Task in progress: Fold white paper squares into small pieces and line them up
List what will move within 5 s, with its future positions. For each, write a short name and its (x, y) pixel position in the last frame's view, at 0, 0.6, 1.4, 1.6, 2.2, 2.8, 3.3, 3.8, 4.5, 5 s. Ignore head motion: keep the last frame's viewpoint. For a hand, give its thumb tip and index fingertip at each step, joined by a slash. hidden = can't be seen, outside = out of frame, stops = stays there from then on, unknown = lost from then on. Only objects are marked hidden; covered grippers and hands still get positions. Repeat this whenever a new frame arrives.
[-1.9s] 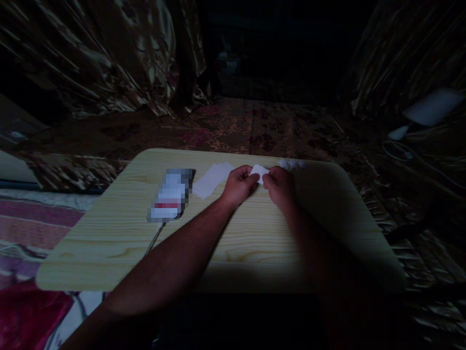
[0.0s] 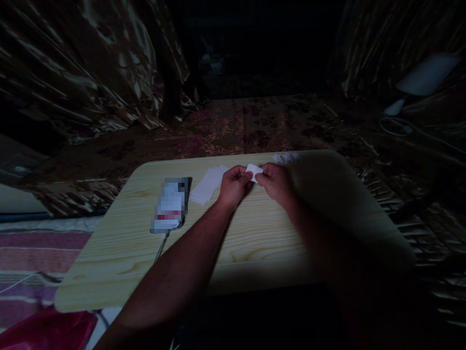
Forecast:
folded white paper piece: (254, 172) (251, 172) (250, 172) (248, 174) (248, 176) (253, 181) (254, 191) (255, 194) stops
left hand: (254, 173)/(250, 177) (252, 172)/(248, 176) (253, 171)/(249, 175) (251, 172)/(246, 176) (251, 175)/(248, 177) (255, 178)/(250, 181) (255, 188)/(253, 189) stops
right hand: (257, 176)/(260, 179) (256, 176)/(259, 180) (256, 175)/(259, 178) (254, 176)/(256, 174) (253, 177)/(253, 175) (254, 174)/(257, 175) (256, 184)/(257, 183) stops

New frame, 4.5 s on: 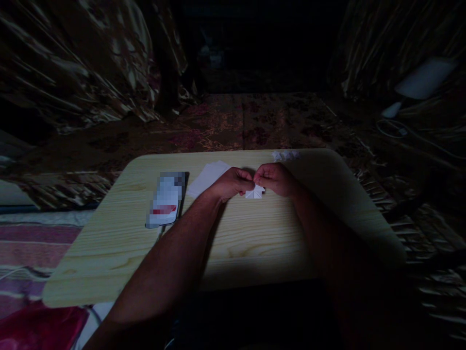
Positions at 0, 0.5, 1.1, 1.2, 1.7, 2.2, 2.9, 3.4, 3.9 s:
folded white paper piece: (255, 191) (256, 190) (257, 185) (257, 185) (257, 185) (255, 182) (253, 180) stops
left hand: (255, 188)/(253, 188) (256, 188)/(254, 188) (259, 184)/(253, 186) (259, 184)/(253, 186) (259, 184)/(254, 186) (258, 179)/(253, 181) (260, 177)/(253, 178) (259, 177)/(250, 178) (256, 174)/(249, 174)
right hand: (255, 183)/(255, 182) (256, 181)/(256, 180) (257, 177)/(257, 175) stops

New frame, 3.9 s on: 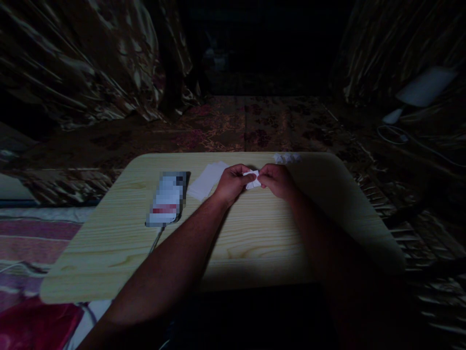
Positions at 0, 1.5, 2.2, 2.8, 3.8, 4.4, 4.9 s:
folded white paper piece: (253, 180) (252, 180) (254, 174) (251, 171) stops
right hand: (258, 178)/(259, 180) (259, 179)/(259, 180) (262, 175)/(263, 176) (260, 172)/(263, 170) (257, 176)/(257, 169) (256, 176)/(258, 167) (257, 175)/(255, 171)

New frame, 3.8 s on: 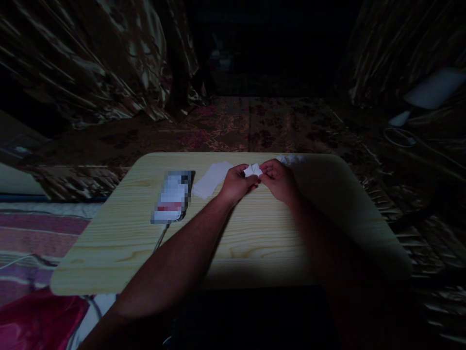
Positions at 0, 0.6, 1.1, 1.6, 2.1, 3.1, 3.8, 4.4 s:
folded white paper piece: (253, 171) (252, 170) (253, 172) (252, 172) (253, 173) (255, 182) (254, 190) (255, 191)
left hand: (263, 179)/(257, 173) (261, 176)/(255, 172) (262, 178)/(257, 175) (262, 179)/(256, 174) (262, 180)/(257, 176) (259, 179)/(255, 180) (258, 184)/(256, 187) (257, 188)/(258, 188)
right hand: (261, 176)/(261, 170) (260, 177)/(262, 168) (261, 176)/(259, 172) (261, 176)/(260, 171) (262, 177)/(260, 171) (261, 179)/(261, 178) (260, 185)/(261, 182) (261, 187)/(260, 184)

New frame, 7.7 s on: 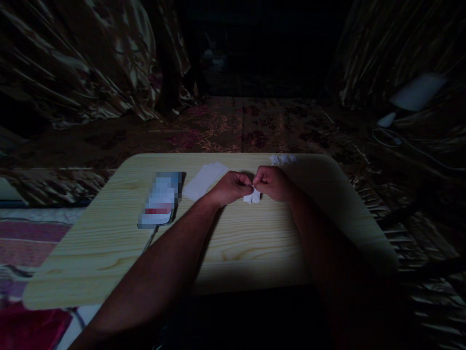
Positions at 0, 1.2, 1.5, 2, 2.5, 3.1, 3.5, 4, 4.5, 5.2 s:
folded white paper piece: (252, 194) (252, 184) (252, 184) (252, 184) (251, 180) (252, 180) (251, 179) (249, 174) stops
left hand: (254, 191)/(250, 191) (255, 182)/(249, 183) (256, 183)/(250, 184) (256, 185)/(251, 183) (256, 185)/(250, 183) (258, 185)/(250, 185) (255, 183)/(251, 182) (253, 178)/(247, 176) (253, 179)/(245, 167) (252, 181)/(246, 169)
right hand: (255, 187)/(256, 185) (254, 181)/(255, 179) (255, 180)/(254, 179) (256, 179)/(255, 179) (255, 178)/(255, 178) (256, 179)/(257, 179) (257, 175)/(257, 178) (257, 178)/(257, 179) stops

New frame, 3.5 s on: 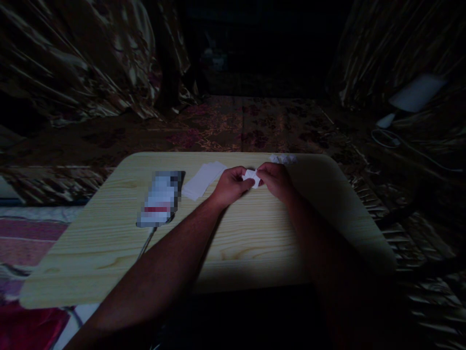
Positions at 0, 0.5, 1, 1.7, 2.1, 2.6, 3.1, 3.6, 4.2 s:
left hand: (255, 183)/(250, 181) (253, 178)/(247, 176) (252, 178)/(245, 166) (252, 180)/(246, 168) (252, 181)/(246, 168) (257, 182)/(248, 169) (256, 182)/(249, 170) stops

